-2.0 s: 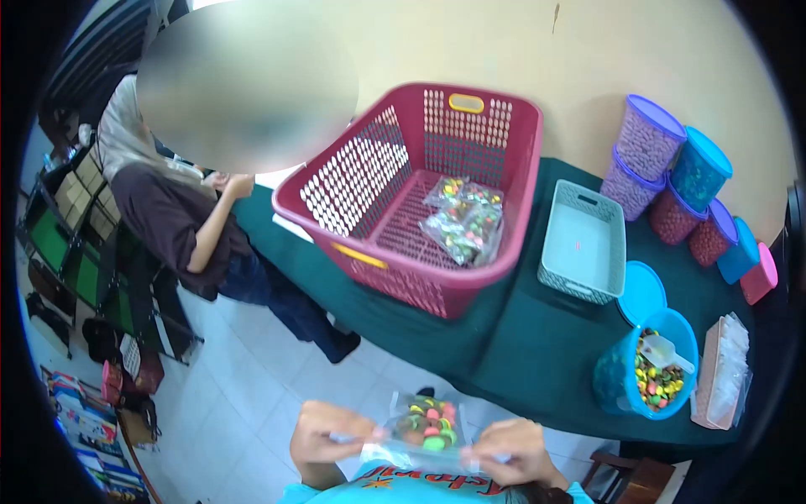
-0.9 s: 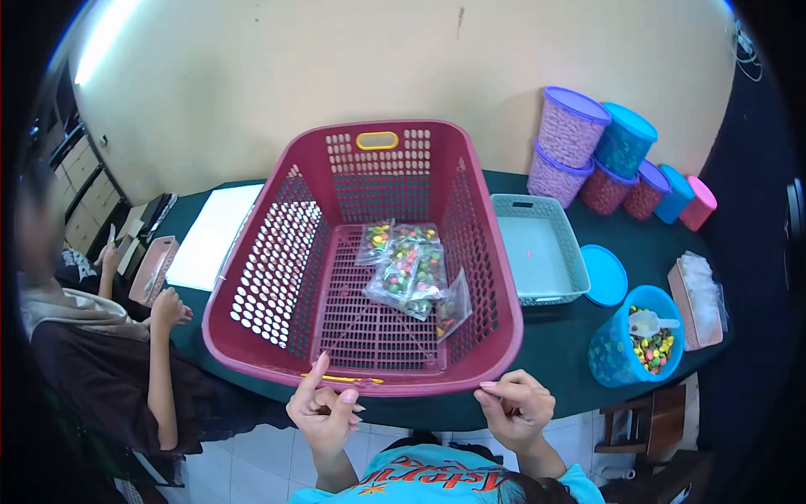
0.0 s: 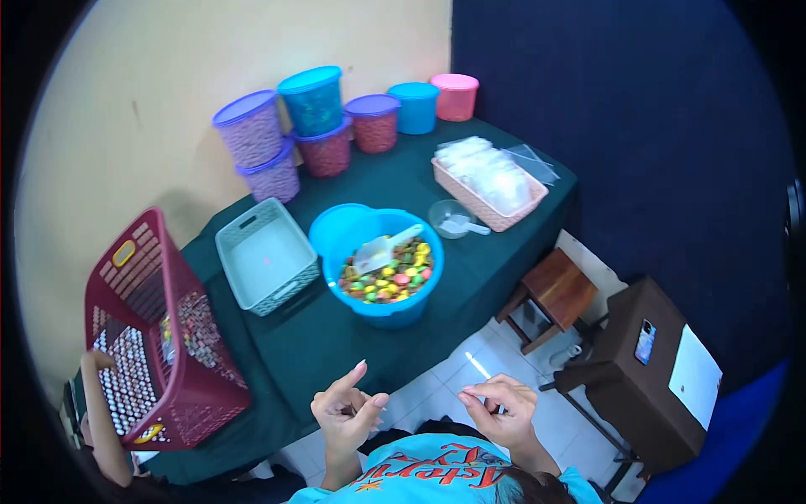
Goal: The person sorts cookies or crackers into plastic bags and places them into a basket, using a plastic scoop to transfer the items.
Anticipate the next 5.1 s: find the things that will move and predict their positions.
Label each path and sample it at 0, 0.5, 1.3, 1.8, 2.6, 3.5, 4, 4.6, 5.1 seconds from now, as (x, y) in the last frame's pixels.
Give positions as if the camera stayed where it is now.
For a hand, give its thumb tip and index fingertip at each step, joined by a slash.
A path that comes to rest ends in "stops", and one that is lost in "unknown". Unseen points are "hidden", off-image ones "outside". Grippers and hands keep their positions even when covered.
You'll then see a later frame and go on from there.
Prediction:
clear plastic zip bag: hidden hidden hidden hidden (500, 187) (478, 326) (475, 321) (393, 308) (385, 285)
left hand: (383, 396)/(360, 361) (528, 314)/(532, 294) (543, 234)/(530, 213) (544, 205)/(523, 197) (528, 195)/(495, 195) (489, 380)/(467, 413) (492, 335)/(484, 336) (375, 341)/(361, 352) (362, 332)/(350, 325)
right hand: (457, 396)/(464, 388) (570, 344)/(580, 334) (553, 230)/(557, 206) (521, 192)/(516, 178) (506, 169)/(506, 173) (493, 295)/(490, 301) (486, 330)/(490, 322) (425, 273)/(411, 281) (406, 243)/(401, 245)

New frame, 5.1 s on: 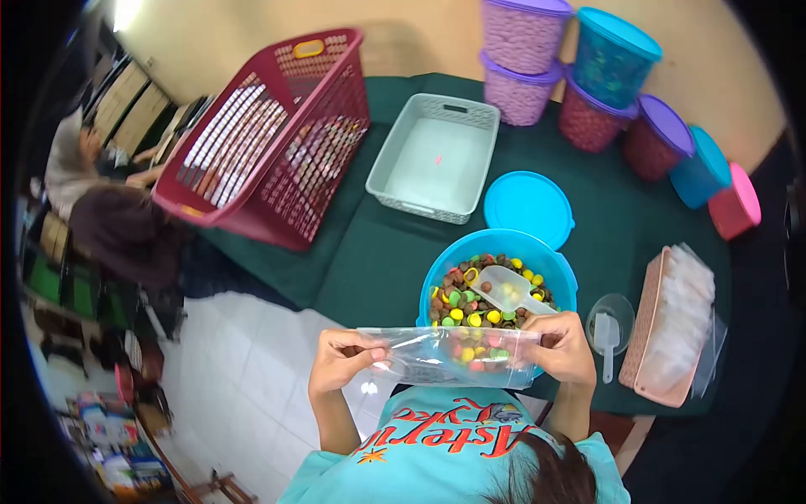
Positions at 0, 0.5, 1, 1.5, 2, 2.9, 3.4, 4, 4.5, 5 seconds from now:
clear plastic zip bag: (447, 355) (393, 318) (384, 314) (372, 325) (407, 360) (408, 362) (396, 343) (408, 315) (405, 314) (416, 339)
large translucent plastic scoop: (510, 291) (510, 291) (508, 292) (520, 269) (486, 254) (491, 293) (501, 318) (499, 316) (497, 295) (455, 318)
left hand: (381, 358)/(383, 339) (423, 373)/(460, 304) (388, 359)/(412, 304) (385, 364)/(392, 294) (415, 399)/(418, 328) (421, 398)/(420, 329) (397, 394)/(410, 311) (406, 354)/(423, 286) (426, 355)/(419, 281) (445, 371)/(417, 306)
right hand: (515, 350)/(511, 344) (455, 339)/(448, 330) (502, 305)/(537, 286) (521, 293)/(529, 255) (510, 258)/(489, 251) (513, 312)/(490, 279) (509, 349)/(507, 304) (490, 352)/(503, 301) (501, 332)/(504, 279) (464, 344)/(451, 309)

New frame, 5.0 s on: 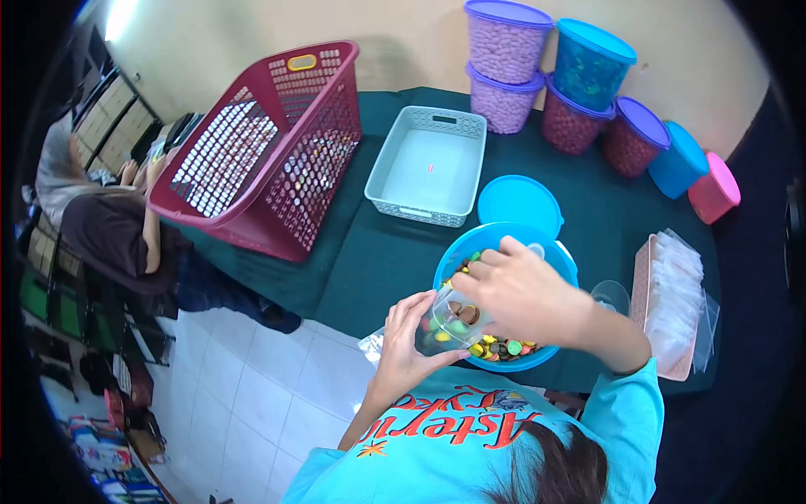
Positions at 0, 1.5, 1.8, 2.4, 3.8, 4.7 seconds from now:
clear plastic zip bag: (435, 328) (424, 339) (426, 341) (429, 344) (429, 343) (458, 341)
large translucent plastic scoop: (469, 306) (531, 338) (523, 330) (491, 279) (496, 305) (492, 346)
left hand: (465, 357)/(434, 294) (418, 384)/(443, 312) unknown
right hand: (485, 324)/(470, 289) (536, 363)/(543, 313) (518, 361)/(542, 315) (499, 299)/(500, 257) (516, 330)/(502, 294) (510, 367)/(523, 343)

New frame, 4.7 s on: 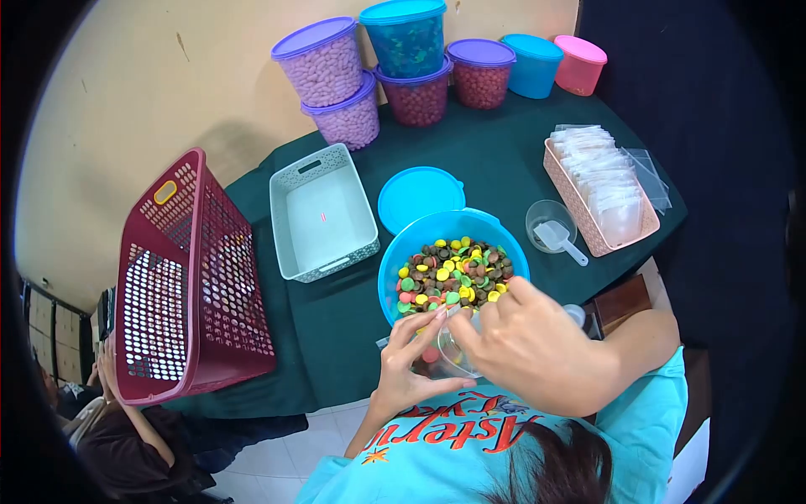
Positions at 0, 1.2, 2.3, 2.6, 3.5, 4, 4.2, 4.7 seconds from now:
clear plastic zip bag: (436, 353) (456, 353) (422, 384) (407, 389) (442, 428) (429, 449) (395, 445) (305, 454)
large translucent plastic scoop: (463, 340) (450, 273) stops
left hand: (469, 381)/(448, 314) (383, 391)/(414, 321) (340, 397)/(343, 394) (329, 406)/(326, 397) (395, 486)/(394, 474) outside (330, 496)/(319, 490) (221, 484)/(213, 484)
right hand: (489, 348)/(484, 323) (452, 322)/(445, 314) (385, 388)/(372, 374) (355, 393)/(343, 386) (397, 474)/(385, 466) (378, 497)/(370, 493) (330, 490)/(321, 485) (223, 484)/(211, 481)

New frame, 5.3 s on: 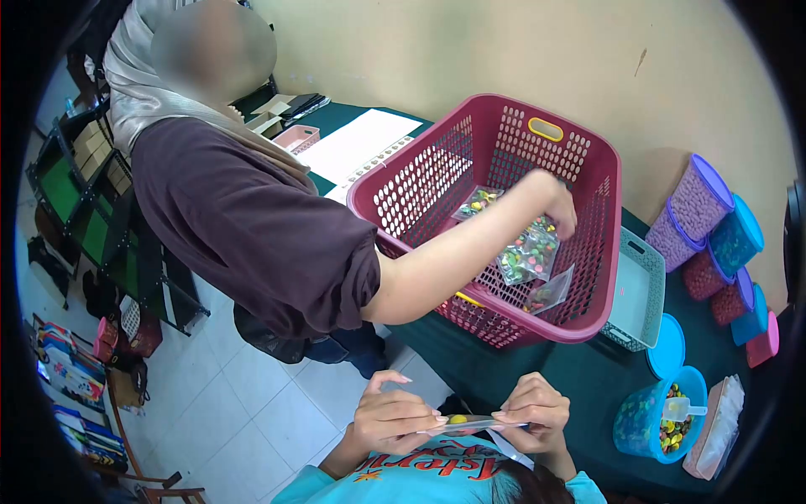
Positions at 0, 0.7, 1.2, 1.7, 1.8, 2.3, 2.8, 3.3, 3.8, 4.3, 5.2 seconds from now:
clear plastic zip bag: (463, 425) (483, 406) (488, 382) (500, 390) (518, 321) (530, 258) (530, 258) (530, 258) hidden hidden hidden
left hand: (435, 426)/(439, 421) (463, 414)/(471, 404) (468, 404)/(479, 398) (487, 411)/(495, 409) (486, 406)/(491, 406) (498, 357)/(484, 288) (488, 419)/(505, 360) (511, 457)/(536, 420) unknown
right hand: (491, 424)/(496, 417) (540, 405)/(544, 394) (551, 388)/(557, 382) (561, 394)/(576, 397) (562, 403)/(572, 401) (559, 329)/(564, 295) (547, 389)/(553, 373) (561, 454)/(570, 440) outside unknown

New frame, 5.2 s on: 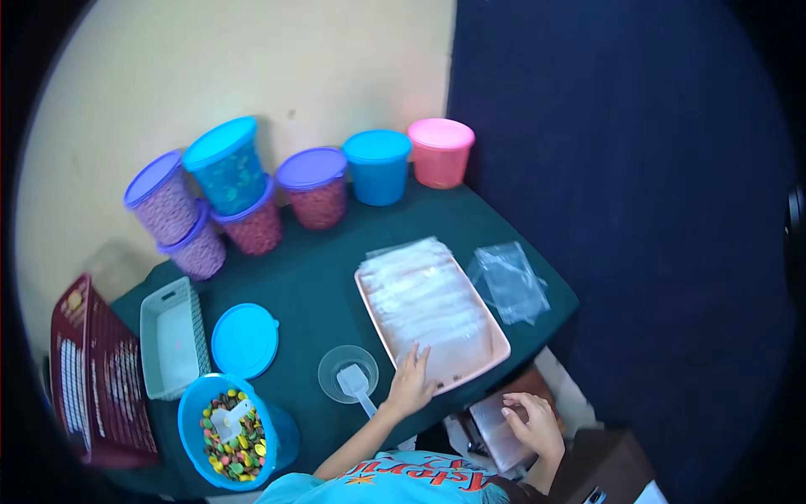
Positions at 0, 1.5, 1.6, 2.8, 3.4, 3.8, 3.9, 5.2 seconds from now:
clear plastic zip bag: hidden outside outside (154, 449) (185, 477) (198, 463) (189, 465) outside
large translucent plastic scoop: (229, 421) (229, 421) (229, 421) (229, 421) (229, 421) (229, 421) (229, 421) (214, 412)
left hand: (436, 377)/(424, 346) outside outside (179, 493)/(170, 490) (159, 454)/(162, 455) (146, 439)/(140, 416) (170, 487)/(134, 432) outside/(187, 488)
right hand: (505, 413)/(509, 400) outside outside (179, 481)/(175, 477) (213, 493)/(209, 488) (227, 479)/(222, 475) (216, 477)/(209, 472) (222, 403)/(210, 400)

